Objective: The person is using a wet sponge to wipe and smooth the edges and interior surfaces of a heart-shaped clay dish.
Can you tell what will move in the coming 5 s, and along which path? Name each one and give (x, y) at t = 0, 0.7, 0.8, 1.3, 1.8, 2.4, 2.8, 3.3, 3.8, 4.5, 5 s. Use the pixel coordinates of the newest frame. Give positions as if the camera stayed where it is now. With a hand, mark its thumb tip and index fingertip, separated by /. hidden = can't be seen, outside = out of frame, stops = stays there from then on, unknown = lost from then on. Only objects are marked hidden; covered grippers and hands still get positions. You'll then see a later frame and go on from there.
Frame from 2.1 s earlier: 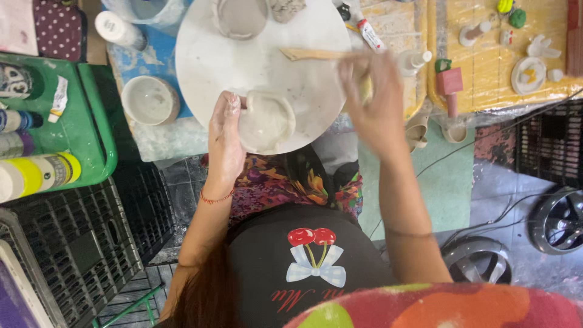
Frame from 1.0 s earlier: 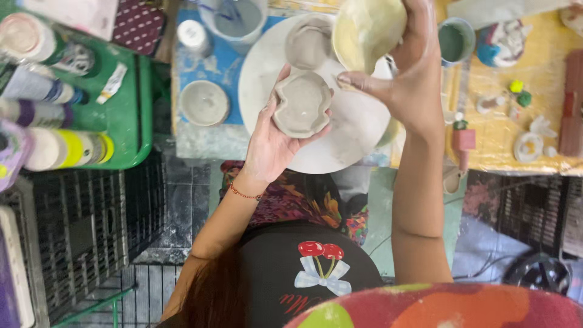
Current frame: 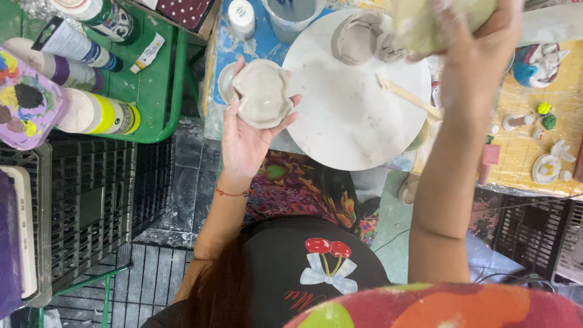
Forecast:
heart-shaped gray clay dish: (262, 94) (282, 90) (285, 88) (289, 84) (284, 81) (282, 77) (232, 17) outside outside outside outside
round yellow sponge: (439, 22) outside outside outside outside outside outside outside (264, 25) outside outside
left hand: (233, 95)/(243, 59) (255, 88)/(264, 57) (261, 86)/(269, 56) (266, 80)/(276, 52) (250, 73)/(271, 49) (248, 68)/(269, 43) (179, 4)/outside outside outside outside outside
right hand: (440, 13)/outside outside outside outside outside outside outside (261, 42)/outside (273, 51)/(264, 28) (251, 33)/(231, 2) (246, 31)/outside

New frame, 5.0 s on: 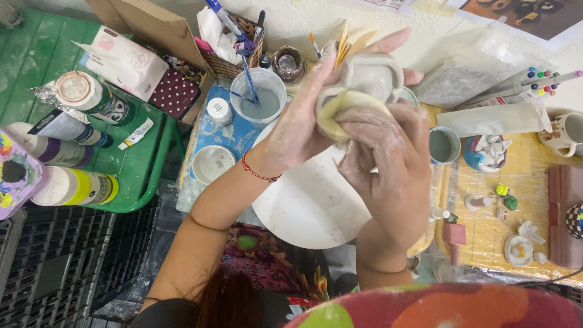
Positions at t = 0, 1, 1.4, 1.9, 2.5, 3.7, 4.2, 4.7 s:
heart-shaped gray clay dish: (361, 89) (347, 91) (348, 104) (352, 95) (356, 96) (347, 108) (346, 117) (357, 100)
round yellow sponge: (353, 117) (387, 129) (394, 102) (400, 106) (382, 108) (376, 103) (387, 106) (379, 114)
left hand: (327, 44)/(389, 47) (320, 49)/(382, 47) (330, 55)/(387, 54) (331, 60)/(382, 44) (336, 59)/(391, 44) (329, 55)/(397, 52) (328, 56)/(398, 55) (335, 56)/(395, 57)
right hand: (349, 139)/(355, 124) (373, 150)/(363, 128) (368, 119)/(371, 106) (379, 124)/(380, 99) (363, 135)/(364, 106) (358, 129)/(358, 107) (359, 125)/(366, 104) (360, 135)/(365, 114)

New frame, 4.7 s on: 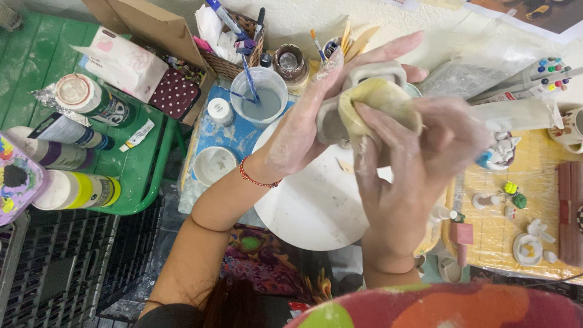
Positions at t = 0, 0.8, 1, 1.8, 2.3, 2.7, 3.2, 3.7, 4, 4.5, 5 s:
heart-shaped gray clay dish: (355, 98) (357, 95) (356, 94) (332, 79) (346, 102) (338, 88) (334, 83) (311, 75) (318, 87) (331, 90) (347, 91)
round yellow sponge: (379, 113) (356, 128) (365, 128) (347, 128) (399, 78) (387, 90) (410, 97) (362, 132) (371, 99) (417, 118) (346, 114)
left hand: (332, 54)/(395, 54) (325, 60)/(389, 52) (319, 56)/(384, 51) (302, 31)/(362, 5) (322, 61)/(372, 50) (306, 53)/(361, 42) (283, 44)/(346, 40) (246, 53)/(313, 42) (262, 58)/(323, 51) (279, 65)/(345, 57) (314, 64)/(363, 74)
right hand: (359, 134)/(364, 113) (346, 156)/(346, 130) (357, 153)/(365, 129) (348, 160)/(340, 133) (388, 103)/(382, 84) (393, 108)/(386, 94) (400, 114)/(398, 94) (382, 150)/(379, 131) (367, 114)/(375, 100) (411, 122)/(422, 112) (332, 141)/(334, 125)

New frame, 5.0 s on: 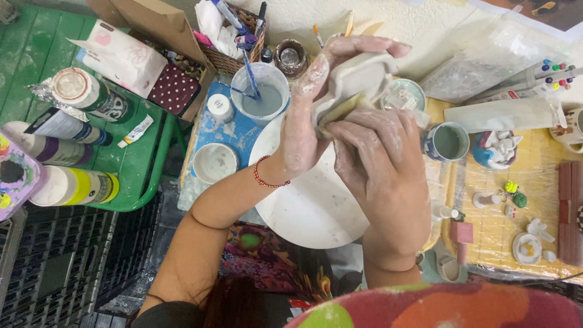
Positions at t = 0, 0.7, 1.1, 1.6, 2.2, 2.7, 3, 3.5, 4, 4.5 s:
heart-shaped gray clay dish: (353, 88) (360, 89) (363, 100) (344, 93) (348, 91) (354, 90) (346, 92) (356, 98) (354, 105) (354, 108)
round yellow sponge: (351, 111) (348, 106) (372, 129) (376, 117) (350, 135) (345, 126) (383, 117) (379, 109) (374, 123) (379, 123)
left hand: (319, 60)/(369, 71) (321, 58)/(383, 73) (325, 59)/(385, 75) (293, 61)/(366, 72) (297, 57)/(367, 63) (312, 54)/(376, 64) (300, 51)/(366, 62) (326, 58)/(391, 68) (322, 66)/(391, 77) (323, 68)/(394, 82)
right hand: (336, 139)/(338, 122) (336, 137)/(339, 118) (355, 157)/(360, 138) (343, 136)/(370, 116) (337, 148)/(352, 130) (335, 135)/(343, 119) (372, 126)/(382, 111) (368, 106)/(382, 103) (363, 122)/(384, 121) (354, 120)/(395, 116)

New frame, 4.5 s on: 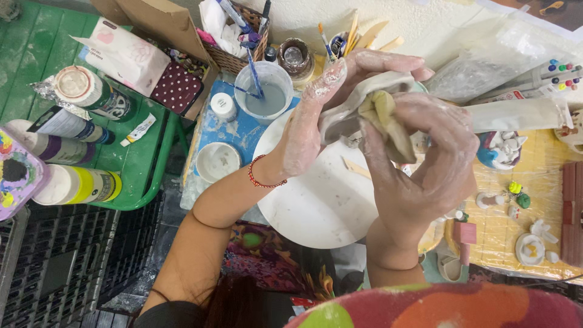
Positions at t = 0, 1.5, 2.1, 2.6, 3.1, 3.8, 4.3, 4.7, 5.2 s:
heart-shaped gray clay dish: (361, 107) (360, 91) (361, 95) (353, 84) (363, 93) (356, 91) (356, 91) (364, 96) (354, 94)
round yellow sponge: (386, 122) (374, 138) (360, 111) (362, 114) (345, 132) (392, 119) (393, 119) (376, 116) (381, 108)
left hand: (331, 65)/(402, 80) (325, 53)/(383, 63) (314, 48)/(388, 66) (302, 31)/(379, 49) (318, 45)/(389, 64) (325, 46)/(383, 56) (327, 51)/(378, 53) (337, 58)/(391, 63) (329, 59)/(380, 60)
right hand: (361, 119)/(403, 115) (363, 135)/(389, 121) (359, 116)/(382, 111) (360, 133)/(370, 111) (340, 148)/(351, 126) (378, 137)/(385, 125) (383, 135)/(394, 120) (359, 127)/(374, 110) (368, 111)/(386, 94)

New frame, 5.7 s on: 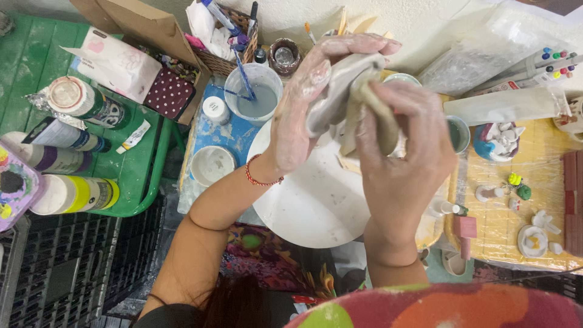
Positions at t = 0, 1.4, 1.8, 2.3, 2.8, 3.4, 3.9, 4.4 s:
heart-shaped gray clay dish: (339, 93) (315, 75) (307, 56) (322, 86) (356, 76) (351, 85) (360, 92) (360, 100)
round yellow sponge: (370, 113) (450, 96) (411, 96) (428, 103) (440, 82) (403, 97) (401, 97) (410, 113)
left hand: (315, 67)/(364, 58) (268, 50)/(321, 24) (245, 37)/outside (368, 175)/(244, 35) (301, 50)/(357, 19) (303, 72)/(371, 25) (329, 93)/(383, 46) (324, 90)/(392, 48)
right hand: (360, 112)/(372, 97) (435, 98)/(473, 78) (396, 109)/(433, 76) (453, 117)/(435, 75) (446, 93)/(469, 55) (396, 105)/(429, 98) (386, 99)/(400, 93) (394, 111)/(428, 103)

